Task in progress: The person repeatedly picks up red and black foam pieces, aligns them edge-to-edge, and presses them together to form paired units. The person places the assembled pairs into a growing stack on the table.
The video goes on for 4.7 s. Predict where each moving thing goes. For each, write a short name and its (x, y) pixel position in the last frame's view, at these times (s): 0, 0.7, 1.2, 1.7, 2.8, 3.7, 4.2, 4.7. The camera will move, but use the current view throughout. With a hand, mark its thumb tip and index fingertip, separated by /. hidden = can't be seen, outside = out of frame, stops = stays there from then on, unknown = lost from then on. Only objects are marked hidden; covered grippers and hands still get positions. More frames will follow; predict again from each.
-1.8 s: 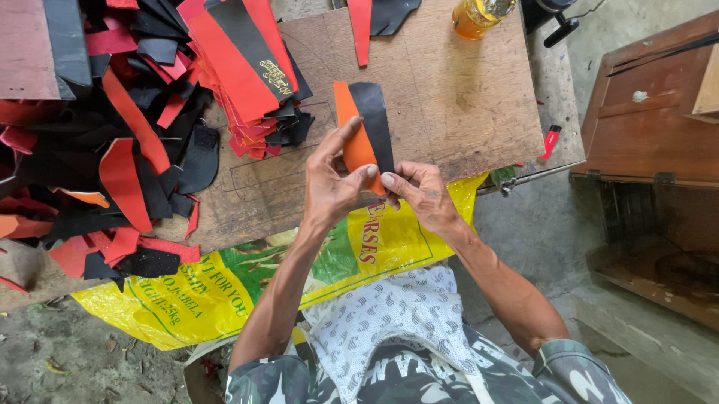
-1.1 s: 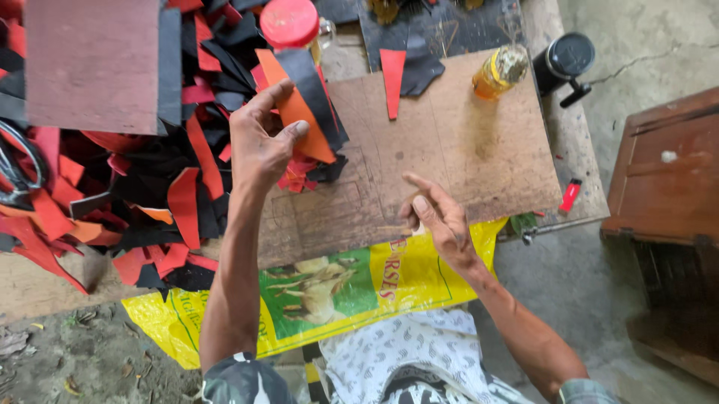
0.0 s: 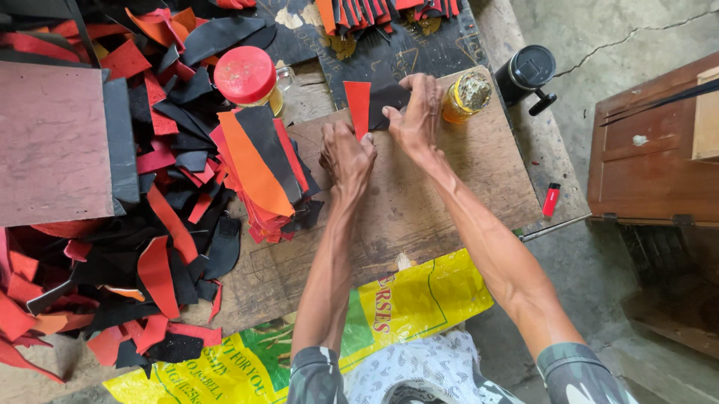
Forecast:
red wedge-shaped foam piece: (358, 108) (367, 158) (366, 195) (358, 212) (354, 215) (343, 206) stops
angular black foam piece: (388, 107) (420, 150) (405, 200) (391, 207) (386, 214) (383, 214) stops
left hand: (366, 136)/(352, 134) (353, 137)/(361, 151) (372, 209)/(366, 183) (366, 251)/(357, 201) (359, 259)/(352, 201) (357, 251)/(339, 196) (356, 257)/(343, 199) (359, 257)/(343, 199)
right hand: (386, 108)/(405, 85) (426, 163)/(430, 146) (403, 224)/(407, 177) (398, 244)/(394, 192) (394, 249)/(388, 192) (375, 253)/(371, 209) stops

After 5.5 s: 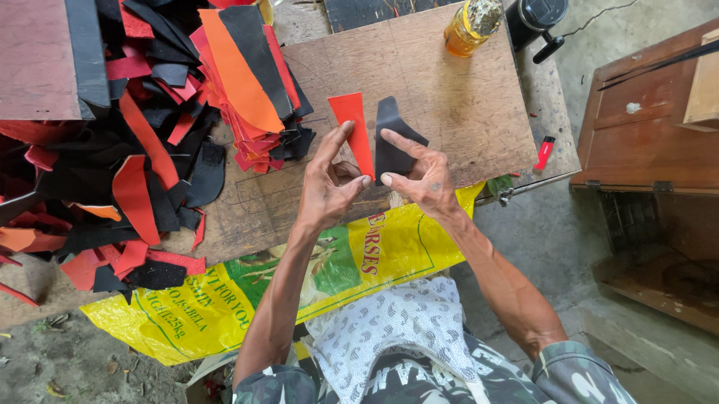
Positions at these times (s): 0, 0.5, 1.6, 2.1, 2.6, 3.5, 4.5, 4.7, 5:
red wedge-shaped foam piece: (355, 132) (351, 131) (355, 138) (356, 138) (358, 143) (363, 143) (362, 158) stops
angular black foam piece: (395, 144) (398, 145) (396, 146) (398, 147) (395, 150) (400, 160) (394, 163) stops
left hand: (369, 181)/(349, 120) (369, 179)/(344, 121) (368, 180)/(347, 125) (369, 177)/(347, 131) (367, 180)/(354, 136) (375, 180)/(364, 142) (369, 184)/(362, 147) stops
right hand: (385, 180)/(383, 134) (387, 179)/(390, 133) (385, 185)/(383, 140) (386, 181)/(387, 138) (386, 186)/(384, 146) (388, 190)/(384, 157) (387, 185)/(381, 146) stops

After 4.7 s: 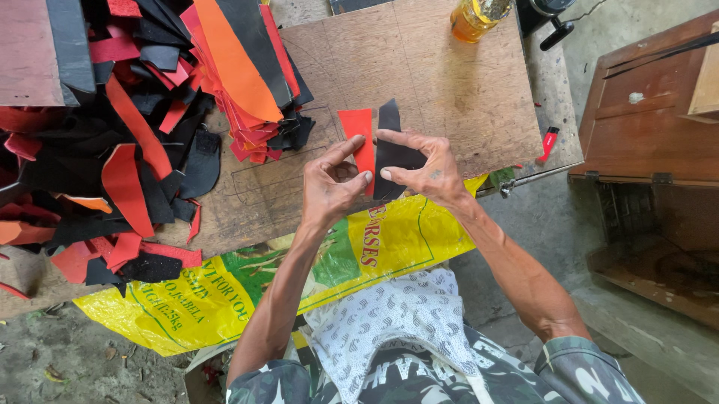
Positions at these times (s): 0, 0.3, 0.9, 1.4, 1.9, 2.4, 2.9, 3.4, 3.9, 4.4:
red wedge-shaped foam piece: (361, 148) (364, 149) (365, 155) (365, 159) (364, 161) (365, 164) (364, 164) (368, 161) (365, 167) (365, 173)
angular black foam piece: (395, 154) (397, 155) (397, 160) (396, 162) (396, 164) (396, 167) (396, 167) (396, 175) (392, 177) (392, 186)
right hand: (387, 175)/(381, 137) (386, 176)/(381, 140) (387, 171)/(383, 144) (387, 176)/(383, 147) (387, 170)/(384, 149) (388, 172)/(385, 150) (385, 173)/(384, 152) (397, 169)/(393, 145) (390, 178)/(385, 149) (388, 178)/(384, 149)

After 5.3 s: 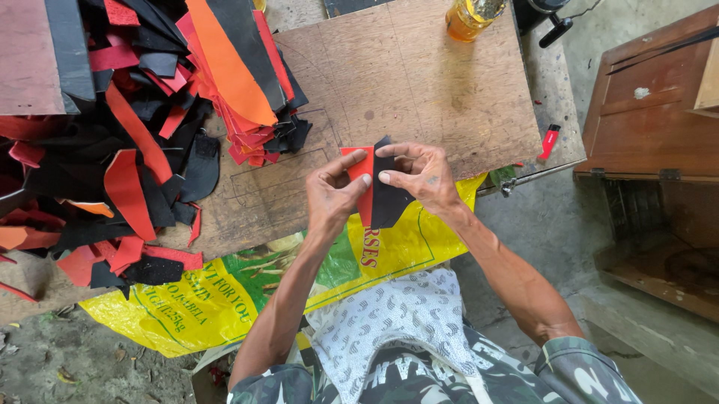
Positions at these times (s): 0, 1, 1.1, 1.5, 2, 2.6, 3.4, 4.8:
right hand: (384, 178)/(380, 153) (381, 178)/(380, 154) (382, 181)/(380, 156) (382, 176)/(381, 156) (378, 174)/(377, 156) (381, 169)/(381, 153) (380, 166)/(381, 134) (381, 173)/(385, 131)

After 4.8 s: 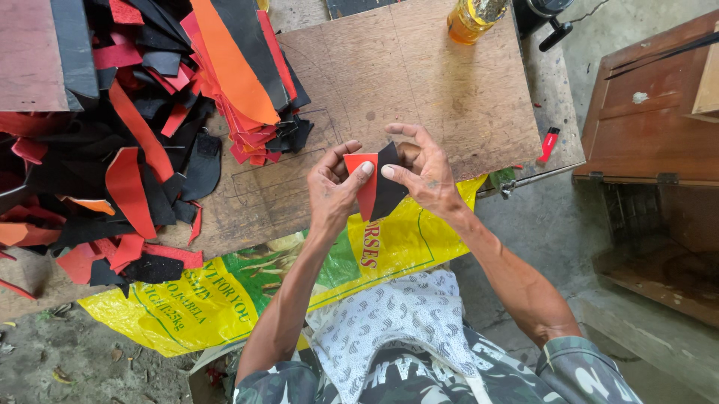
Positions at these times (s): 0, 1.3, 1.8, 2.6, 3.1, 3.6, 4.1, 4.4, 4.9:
red wedge-shaped foam piece: (363, 180) (346, 164) (325, 169) (338, 175) (351, 160) (351, 156) (350, 156) (352, 155) (235, 47)
angular black foam piece: (389, 184) (376, 172) (358, 176) (368, 186) (375, 164) (377, 159) (371, 161) (373, 163) (285, 59)
left hand: (367, 165)/(358, 146) (346, 167)/(339, 148) (332, 191)/(323, 168) (346, 194)/(329, 159) (358, 193)/(351, 169) (358, 192)/(355, 166) (355, 189)/(348, 158) (354, 188)/(349, 165) (254, 94)/(241, 54)
right hand: (384, 171)/(388, 129) (371, 188)/(363, 176) (350, 193)/(348, 186) (353, 176)/(347, 160) (363, 175)/(358, 146) (364, 170)/(358, 137) (360, 179)/(355, 148) (376, 166)/(379, 173) (417, 156)/(407, 163)

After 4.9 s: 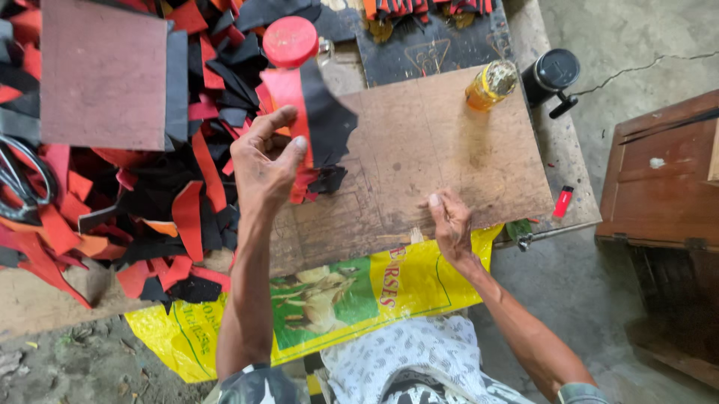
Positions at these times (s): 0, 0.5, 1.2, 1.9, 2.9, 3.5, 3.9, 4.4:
angular black foam piece: (327, 117) (311, 116) stops
tapered orange foam strip: (370, 8) (370, 8) outside outside (397, 120) (377, 144) (387, 136) (388, 162)
oblong black foam strip: hidden hidden hidden outside (416, 125) (434, 143) (398, 168) (416, 168)
left hand: (301, 142)/(294, 113) (305, 116)/(290, 77) (377, 42)/(379, 10) outside (391, 119)/(395, 124) (382, 161)/(381, 141) (389, 152)/(387, 152) (389, 191)/(388, 158)
right hand: (433, 199)/(424, 205) (418, 192)/(420, 189) (414, 39)/outside (407, 42)/(392, 11) (420, 125)/(435, 116) (452, 154)/(451, 147) (406, 194)/(424, 173) (414, 200)/(413, 151)

